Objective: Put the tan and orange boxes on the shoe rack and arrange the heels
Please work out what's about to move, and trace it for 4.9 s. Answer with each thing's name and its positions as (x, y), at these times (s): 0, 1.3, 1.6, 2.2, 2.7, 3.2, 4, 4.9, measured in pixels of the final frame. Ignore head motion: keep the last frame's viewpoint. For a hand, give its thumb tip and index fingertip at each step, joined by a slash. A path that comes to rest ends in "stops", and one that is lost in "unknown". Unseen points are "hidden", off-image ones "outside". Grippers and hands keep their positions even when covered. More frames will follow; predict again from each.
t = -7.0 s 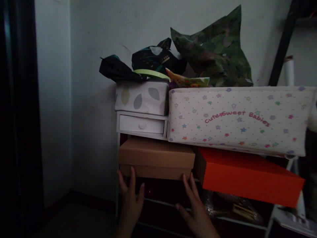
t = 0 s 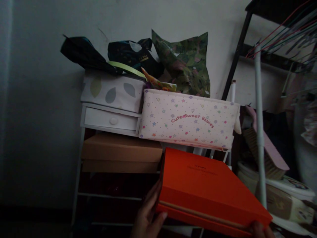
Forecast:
orange box: (208, 190) (192, 162) stops
red high-heeled shoe: hidden (147, 188) (147, 188) (146, 190) (154, 184) stops
red high-heeled shoe: (115, 185) (115, 185) (115, 185) (115, 185) (115, 185) (115, 185) (117, 185) (138, 182)
left hand: (165, 210)/(163, 185) (143, 202)/(144, 190) (140, 204)/(136, 195) (145, 203)/(143, 191) (144, 200)/(145, 183) (145, 202)/(147, 183) (113, 188)/(110, 186) (140, 189)/(136, 175)

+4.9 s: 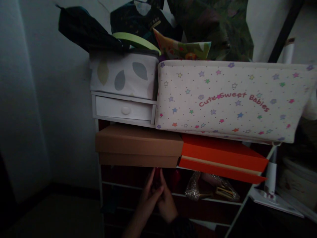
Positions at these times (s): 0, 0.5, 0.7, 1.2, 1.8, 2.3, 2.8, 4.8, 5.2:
glittery high-heeled shoe: (194, 188) (194, 188) (194, 188) (194, 188) (192, 186) (200, 182) (192, 180) (185, 179) (185, 179)
glittery high-heeled shoe: (221, 186) (221, 186) (221, 186) (221, 186) (221, 186) (221, 186) (221, 186) (212, 183) (202, 182)
left hand: (160, 184)/(155, 169) (162, 187)/(156, 170) (163, 188)/(155, 170) (162, 189)/(155, 170) (174, 207)/(174, 188) (193, 226)/(188, 193) (191, 222)/(187, 187) (193, 226)/(194, 202) (197, 225)/(194, 193)
right hand: (156, 188)/(162, 170) (164, 190)/(165, 174) (175, 187)/(180, 174) (169, 193)/(176, 174) (200, 200)/(196, 178) (198, 185)/(203, 175) (190, 182)/(195, 175) (204, 190)/(210, 189) (199, 189)/(203, 187)

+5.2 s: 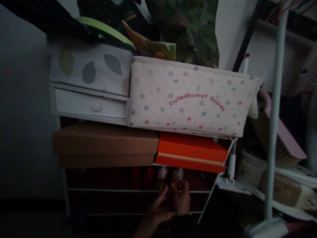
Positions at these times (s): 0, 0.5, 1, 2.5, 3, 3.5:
left hand: (168, 217)/(169, 188) (169, 216)/(169, 187) (170, 220)/(172, 189) outside/(104, 192) (114, 202)/(114, 196) (102, 201)/(102, 198)
right hand: (174, 184)/(178, 181) (172, 184)/(176, 180) (172, 184)/(174, 182) outside/(194, 177) (152, 229)/(151, 225) unknown

